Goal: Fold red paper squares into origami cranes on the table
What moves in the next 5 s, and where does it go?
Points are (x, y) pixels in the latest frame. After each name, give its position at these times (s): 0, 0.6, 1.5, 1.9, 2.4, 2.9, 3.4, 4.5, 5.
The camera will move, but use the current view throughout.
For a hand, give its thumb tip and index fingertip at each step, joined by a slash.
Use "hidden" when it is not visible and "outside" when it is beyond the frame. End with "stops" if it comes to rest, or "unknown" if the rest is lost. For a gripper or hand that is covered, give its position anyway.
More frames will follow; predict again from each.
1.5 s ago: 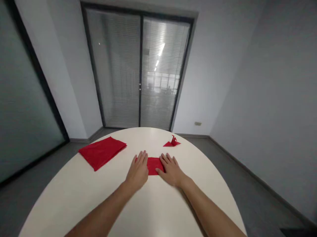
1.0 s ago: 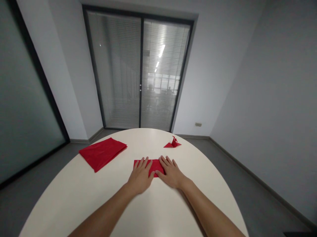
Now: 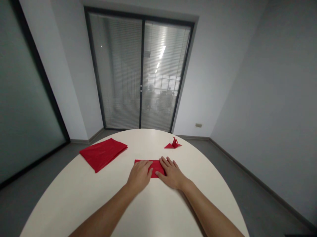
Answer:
red origami paper sheet: (153, 169) (150, 165) (151, 162) (150, 159) (161, 158) (159, 154) (161, 162) (157, 165) (160, 162)
left hand: (150, 167)/(153, 163) (151, 169)/(151, 163) (155, 170)/(155, 167) (155, 169)/(156, 165) (153, 159)/(156, 159) (154, 153)/(155, 156) (153, 157)/(152, 158) (152, 166)/(156, 162) (159, 177)/(160, 167)
right hand: (156, 172)/(160, 159) (160, 178)/(156, 166) (162, 178)/(158, 167) (165, 164)/(162, 165) (166, 159)/(166, 157) (167, 156)/(166, 156) (166, 159)/(166, 156) (162, 189)/(157, 164) (166, 173)/(162, 165)

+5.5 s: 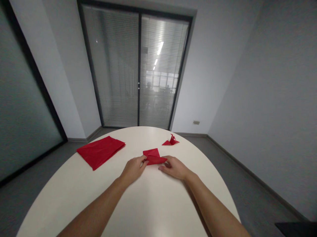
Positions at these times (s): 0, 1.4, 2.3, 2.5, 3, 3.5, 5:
red origami paper sheet: (154, 158) (153, 162) (153, 163) (153, 164) stops
left hand: (147, 162)/(149, 163) (152, 171)/(153, 162) (151, 172)/(154, 166) (151, 169)/(154, 165) (151, 172)/(154, 163) (152, 172)/(155, 162) (147, 162)/(148, 162)
right hand: (159, 168)/(159, 163) (158, 164)/(157, 155) (152, 173)/(154, 156) (154, 170)/(151, 160) (156, 169)/(156, 156) (156, 170)/(156, 156) (159, 161)/(158, 164)

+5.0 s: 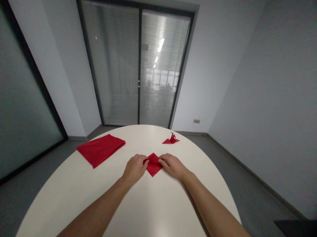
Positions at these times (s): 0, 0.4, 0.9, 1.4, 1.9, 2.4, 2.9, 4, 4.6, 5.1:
red origami paper sheet: (154, 164) (154, 164) (154, 165) (154, 166) (153, 168) (153, 168) (155, 163) (152, 152) (152, 163) (153, 162)
left hand: (147, 161)/(148, 161) (145, 160)/(147, 157) (144, 162)/(150, 158) (144, 163)/(151, 162) (146, 164)/(152, 163) (148, 165)/(154, 164) (147, 162)/(150, 161) (141, 155)/(148, 149) (148, 164)/(151, 158) (148, 167)/(151, 158)
right hand: (159, 160)/(158, 163) (161, 161)/(157, 153) (164, 162)/(156, 160) (161, 162)/(154, 156) (152, 171)/(151, 157) (152, 171)/(152, 157) (161, 161)/(159, 158) (162, 159)/(153, 152) (153, 170)/(149, 157) (152, 173)/(151, 159)

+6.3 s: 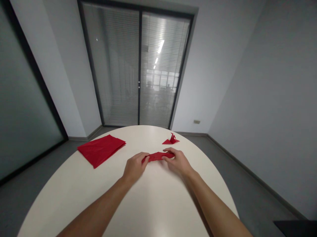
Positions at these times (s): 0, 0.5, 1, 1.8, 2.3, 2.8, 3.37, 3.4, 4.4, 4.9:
red origami paper sheet: (157, 157) (158, 164) (155, 165) (159, 164) (159, 161) (156, 165) (156, 165) (156, 165) (155, 163) (153, 163)
left hand: (147, 157)/(150, 156) (149, 164)/(151, 159) (150, 165)/(157, 158) (152, 169)/(158, 163) (151, 168)/(157, 162) (150, 168)/(154, 156) (150, 168)/(157, 160) (150, 168)/(157, 160) (150, 167)/(153, 159) (149, 168)/(153, 158)
right hand: (163, 157)/(163, 151) (165, 155)/(166, 150) (153, 167)/(151, 156) (165, 161)/(166, 152) (166, 160)/(164, 146) (164, 164)/(158, 157) (160, 164)/(156, 165) (160, 164)/(155, 165) (152, 169)/(160, 158) (149, 172)/(154, 158)

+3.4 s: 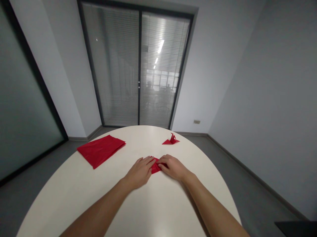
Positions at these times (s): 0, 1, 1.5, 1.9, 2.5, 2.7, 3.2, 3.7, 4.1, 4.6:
left hand: (150, 169)/(157, 161) (149, 168)/(153, 160) (149, 168)/(153, 159) (149, 169)/(152, 158) (152, 169)/(152, 158) (150, 168)/(152, 159) (150, 174)/(154, 159) (149, 168)/(153, 159) (151, 175)/(154, 160) (153, 178)/(156, 160)
right hand: (160, 165)/(155, 165) (152, 170)/(160, 158) (149, 173)/(154, 159) (150, 173)/(156, 159) (152, 172)/(153, 159) (154, 168)/(152, 159) (156, 170)/(153, 159) (155, 168)/(152, 158) (158, 170)/(154, 158) (163, 169)/(154, 164)

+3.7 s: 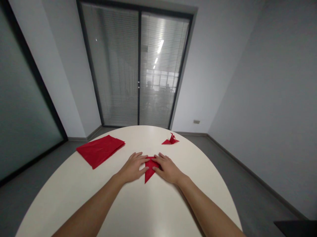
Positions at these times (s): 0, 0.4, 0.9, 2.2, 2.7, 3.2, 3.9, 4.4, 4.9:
red origami paper sheet: (151, 167) (152, 167) (152, 167) (151, 163) (156, 160) (153, 160) (152, 159) (155, 162) (156, 164)
left hand: (148, 168)/(152, 159) (149, 175)/(152, 160) (151, 178)/(155, 160) (152, 168)/(153, 153) (152, 156)/(146, 149) (148, 155)/(144, 150) (150, 154)/(147, 150) (149, 161)/(147, 149) (145, 163)/(153, 155)
right hand: (153, 168)/(151, 158) (156, 170)/(152, 158) (162, 169)/(153, 164) (160, 163)/(153, 159) (162, 157)/(157, 153) (157, 158)/(154, 155) (156, 162)/(153, 155) (161, 157)/(156, 153) (165, 159)/(158, 155)

